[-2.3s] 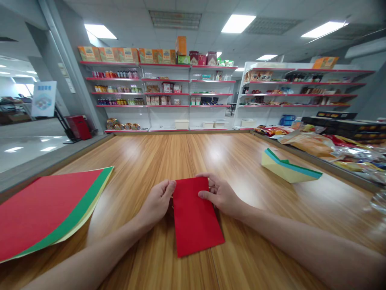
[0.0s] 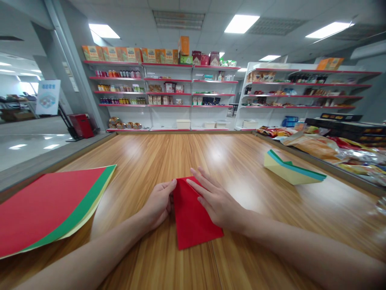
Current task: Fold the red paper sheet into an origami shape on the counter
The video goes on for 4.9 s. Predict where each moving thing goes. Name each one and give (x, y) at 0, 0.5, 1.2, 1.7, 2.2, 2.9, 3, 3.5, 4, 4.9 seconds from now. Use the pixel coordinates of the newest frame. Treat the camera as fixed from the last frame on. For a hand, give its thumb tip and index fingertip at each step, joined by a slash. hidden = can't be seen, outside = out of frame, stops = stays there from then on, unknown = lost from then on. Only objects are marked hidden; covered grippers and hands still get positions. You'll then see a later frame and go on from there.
folded red paper sheet: (195, 213) (193, 214) (194, 216) (192, 215) (193, 214) (197, 201) (196, 203) (199, 227) (199, 211) (197, 195)
left hand: (181, 181)/(185, 187) (178, 179)/(184, 184) (176, 178)/(184, 186) (173, 182)/(182, 185) (176, 181)/(185, 184) (188, 188)/(191, 184) (190, 189)/(191, 185) (197, 202)/(195, 206) (178, 179)/(188, 191) (197, 201)/(196, 192)
right hand: (202, 200)/(186, 180) (202, 211)/(181, 190) (200, 216)/(176, 202) (203, 213)/(178, 197) (205, 212)/(179, 199) (209, 199)/(191, 180) (206, 200)/(189, 180) (205, 182)/(199, 177) (208, 180)/(204, 178) (207, 184)/(216, 191)

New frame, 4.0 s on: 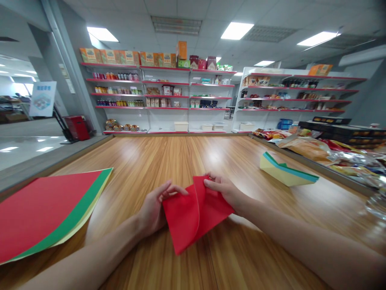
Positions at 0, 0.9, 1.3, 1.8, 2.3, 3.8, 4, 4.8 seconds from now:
folded red paper sheet: (195, 214) (194, 198) (189, 200) (189, 201) (189, 201) (190, 206) stops
left hand: (175, 182)/(185, 194) (194, 204)/(193, 195) (185, 188)/(184, 198) (184, 190)/(183, 202) (183, 190)/(182, 207) (181, 192)/(181, 205) (181, 192)/(180, 209) (182, 192)/(180, 210)
right hand: (204, 183)/(201, 181) (204, 187)/(212, 194) (202, 190)/(202, 184) (204, 189)/(199, 193) (208, 184)/(201, 195) (208, 188)/(211, 204) (208, 188)/(215, 206) (212, 185)/(221, 205)

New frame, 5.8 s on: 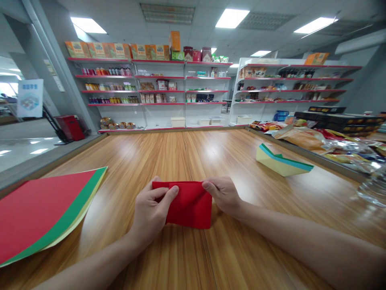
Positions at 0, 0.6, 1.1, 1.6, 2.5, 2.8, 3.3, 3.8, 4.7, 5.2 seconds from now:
left hand: (176, 188)/(175, 207) (176, 187)/(176, 203) (174, 187)/(175, 205) (177, 188)/(177, 204) (177, 187)/(177, 205) (176, 187)/(176, 207) (177, 187)/(178, 204) (178, 189)/(178, 204) (175, 184)/(170, 197) (175, 184)/(171, 198)
right hand: (203, 182)/(203, 195) (200, 186)/(200, 195) (203, 181)/(213, 197) (202, 183)/(208, 198) (198, 184)/(201, 197) (199, 184)/(195, 189) (205, 178)/(215, 197) (203, 182)/(202, 196) (197, 188)/(199, 200) (198, 186)/(200, 199)

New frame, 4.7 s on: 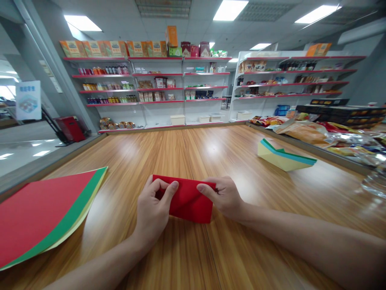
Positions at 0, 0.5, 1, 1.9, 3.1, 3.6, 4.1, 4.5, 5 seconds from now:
left hand: (175, 182)/(171, 195) (176, 183)/(172, 196) (175, 181)/(171, 195) (174, 180)/(170, 196) (187, 191)/(170, 205) (183, 184)/(173, 203) (179, 180)/(181, 185) (174, 182)/(174, 195) (182, 188)/(184, 202)
right hand: (198, 186)/(201, 198) (199, 184)/(201, 197) (198, 185)/(201, 197) (199, 186)/(204, 202) (204, 183)/(210, 196) (203, 177)/(200, 183) (203, 178)/(199, 182) (197, 184)/(193, 182) (197, 183)/(195, 187)

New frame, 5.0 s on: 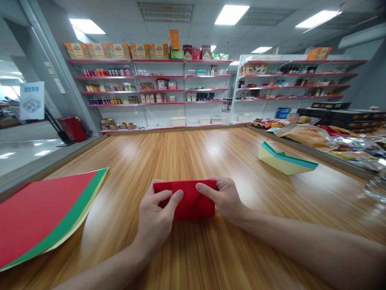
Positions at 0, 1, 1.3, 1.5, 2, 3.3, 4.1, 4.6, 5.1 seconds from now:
left hand: (182, 191)/(184, 204) (185, 189)/(185, 199) (183, 184)/(184, 188) (181, 187)/(183, 189) (180, 186)/(182, 195) (181, 184)/(182, 199) (181, 185)/(182, 203) stops
right hand: (197, 185)/(195, 190) (199, 182)/(193, 185) (199, 182)/(193, 181) (199, 183)/(194, 185) (199, 182)/(196, 188) (199, 182)/(195, 189) (200, 181)/(198, 190) stops

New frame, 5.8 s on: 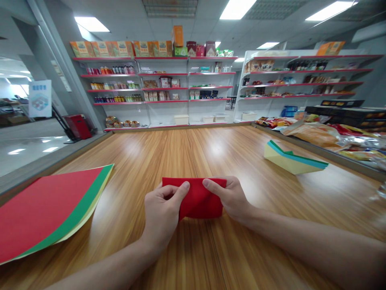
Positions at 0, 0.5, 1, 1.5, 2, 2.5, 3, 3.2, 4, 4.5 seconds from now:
folded red paper sheet: (197, 198) (197, 198) (197, 199) (197, 200) (197, 203) (197, 205) (194, 207) (194, 208) (193, 211) (195, 214)
left hand: (188, 184)/(189, 200) (188, 185)/(189, 199) (188, 184)/(187, 201) (191, 179)/(178, 172) (195, 186)/(194, 193) (193, 186)/(194, 188) (192, 186)/(193, 188) (191, 187)/(193, 191) (190, 188)/(190, 192) (190, 190)/(190, 196)
right hand: (205, 181)/(203, 191) (204, 181)/(204, 193) (206, 181)/(205, 193) (207, 179)/(208, 194) (208, 180)/(212, 193) (217, 168)/(220, 189) (206, 179)/(203, 191) (203, 189)/(200, 192) (200, 200)/(193, 194) (199, 200)/(197, 196)

